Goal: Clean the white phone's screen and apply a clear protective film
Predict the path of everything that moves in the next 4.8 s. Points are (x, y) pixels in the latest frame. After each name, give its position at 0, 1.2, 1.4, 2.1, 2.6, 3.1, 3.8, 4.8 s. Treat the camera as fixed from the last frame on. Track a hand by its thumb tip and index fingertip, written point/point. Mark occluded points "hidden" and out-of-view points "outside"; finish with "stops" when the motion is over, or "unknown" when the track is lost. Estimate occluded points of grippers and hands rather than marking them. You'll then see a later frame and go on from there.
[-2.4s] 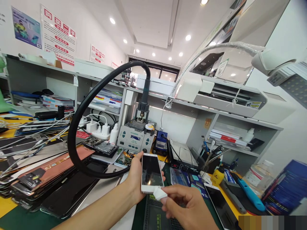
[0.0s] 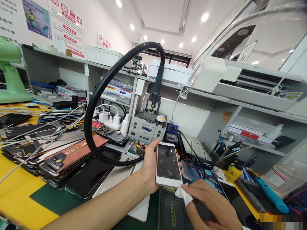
white smartphone: (168, 164) (174, 168) (173, 167) (175, 169) stops
left hand: (161, 140)/(177, 152) (169, 140)/(189, 159) (167, 139)/(187, 157) (168, 140)/(191, 156) (169, 140)/(191, 156) (169, 141)/(192, 155) (162, 139)/(191, 158) (163, 140)/(190, 160)
right hand: (191, 196)/(184, 191) (189, 188)/(189, 194) (186, 189)/(189, 199) (185, 185)/(188, 193) (188, 182)/(190, 192) (188, 184)/(190, 193) (174, 200)/(180, 187) (170, 199)/(178, 184)

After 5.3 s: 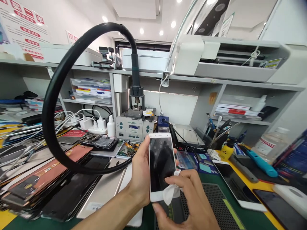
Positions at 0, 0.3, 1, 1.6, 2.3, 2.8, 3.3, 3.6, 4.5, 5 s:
white smartphone: (162, 165) (163, 166) (163, 167) (172, 179) (173, 185) (178, 197) (174, 202) (163, 201) (163, 170) (158, 165)
white cleaning wipe: (171, 192) (171, 192) (173, 183) (184, 163) (186, 160) (183, 167) (185, 180) (168, 191) (152, 200) (159, 185)
left hand: (151, 136)/(173, 144) (152, 137)/(174, 145) (158, 136)/(177, 145) (170, 144)/(191, 159) (170, 148)/(198, 192) (181, 164)/(204, 199) (172, 151)/(202, 194) (167, 150)/(182, 175) (156, 148)/(170, 162) (152, 146)/(166, 150)
right hand: (167, 200)/(168, 181) (168, 202)/(167, 182) (178, 176)/(178, 173) (189, 158)/(188, 164) (192, 155)/(187, 157) (185, 160)/(182, 163) (188, 173)/(184, 174) (177, 184)/(170, 184) (157, 203)/(152, 204) (168, 193)/(160, 193)

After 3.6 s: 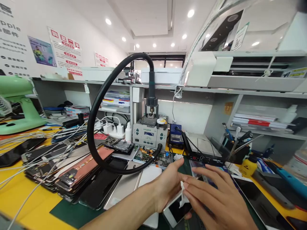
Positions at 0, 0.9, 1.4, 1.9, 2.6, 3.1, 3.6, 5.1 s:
white smartphone: (178, 207) (177, 177) (172, 171) (172, 167) (182, 185) (188, 193) (190, 204) (184, 189)
white cleaning wipe: (183, 195) (168, 202) (175, 190) (183, 194) (195, 178) (202, 168) (197, 174) (200, 173)
left hand: (181, 158)/(197, 183) (170, 155)/(184, 170) (166, 153)/(180, 158) (168, 148)/(184, 154) (178, 154)/(189, 165) (184, 158)/(207, 174) (191, 166)/(217, 206) (180, 154)/(200, 175)
right hand: (192, 191)/(185, 190) (173, 206)/(169, 206) (184, 198)/(176, 197) (193, 197)/(186, 197) (196, 179)/(194, 174) (203, 167)/(201, 163) (198, 170)/(196, 166) (200, 167)/(201, 175)

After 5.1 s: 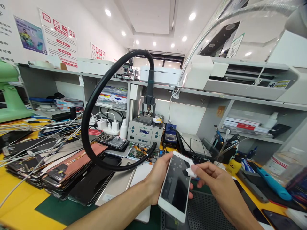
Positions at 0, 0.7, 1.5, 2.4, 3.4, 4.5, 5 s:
white smartphone: (177, 185) (171, 172) (166, 168) (169, 174) (174, 190) (187, 182) (191, 176)
white cleaning wipe: (191, 170) (184, 192) (177, 196) (166, 204) (179, 180) (196, 170) (197, 169)
left hand: (174, 152)/(192, 172) (167, 147)/(176, 159) (160, 147)/(174, 156) (159, 149)/(173, 161) (181, 162)/(181, 163) (193, 169)/(196, 180) (196, 172)/(207, 190)
right hand: (192, 165)/(193, 172) (181, 188)/(186, 194) (180, 200)/(173, 187) (164, 208)/(169, 208) (178, 183)/(182, 189) (196, 171)/(193, 165) (199, 166)/(196, 166)

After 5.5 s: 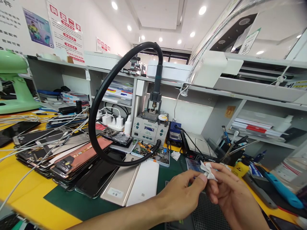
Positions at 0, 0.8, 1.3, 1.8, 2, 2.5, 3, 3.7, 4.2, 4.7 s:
white smartphone: (199, 176) (197, 185) (188, 193) (190, 187) (190, 185) (188, 183) (185, 180) (175, 166) (171, 160) (170, 158)
white cleaning wipe: (208, 171) (203, 167) (204, 168) (206, 166) (207, 167) (204, 172) (200, 177) (189, 189) (186, 188) (185, 184)
left hand: (205, 174)/(214, 186) (204, 166)/(206, 185) (203, 162)/(207, 180) (196, 154)/(205, 172) (198, 151)/(206, 172) (190, 148)/(204, 173) (181, 146)/(195, 164) (167, 140)/(184, 153) (160, 137)/(177, 148) (157, 136)/(177, 145)
right hand: (211, 167)/(206, 166) (206, 167)/(198, 166) (206, 165)/(199, 164) (208, 163)/(204, 171) (207, 163)/(206, 174) (203, 164)/(206, 176) (197, 167)/(201, 179) (187, 175)/(189, 192) (180, 176)/(183, 186) (181, 181)/(181, 185)

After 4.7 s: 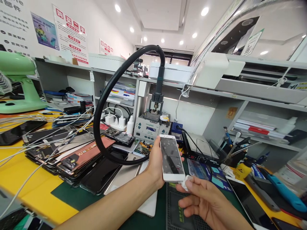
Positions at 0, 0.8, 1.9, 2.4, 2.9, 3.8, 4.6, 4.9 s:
white smartphone: (171, 158) (173, 162) (183, 170) (185, 182) (188, 180) (194, 176) (185, 188) (187, 184)
white cleaning wipe: (186, 183) (173, 193) (180, 196) (193, 175) (201, 170) (202, 169) (206, 168) (207, 167)
left hand: (158, 136)/(178, 145) (161, 139)/(177, 149) (191, 158)/(183, 151) (190, 158)/(192, 161) unknown
right hand: (183, 180)/(182, 184) (175, 187)/(175, 198) (185, 176)/(188, 187) (196, 170)/(199, 176) (206, 164)/(205, 166) (209, 167)/(204, 164) (208, 163)/(202, 164) (209, 163)/(206, 171)

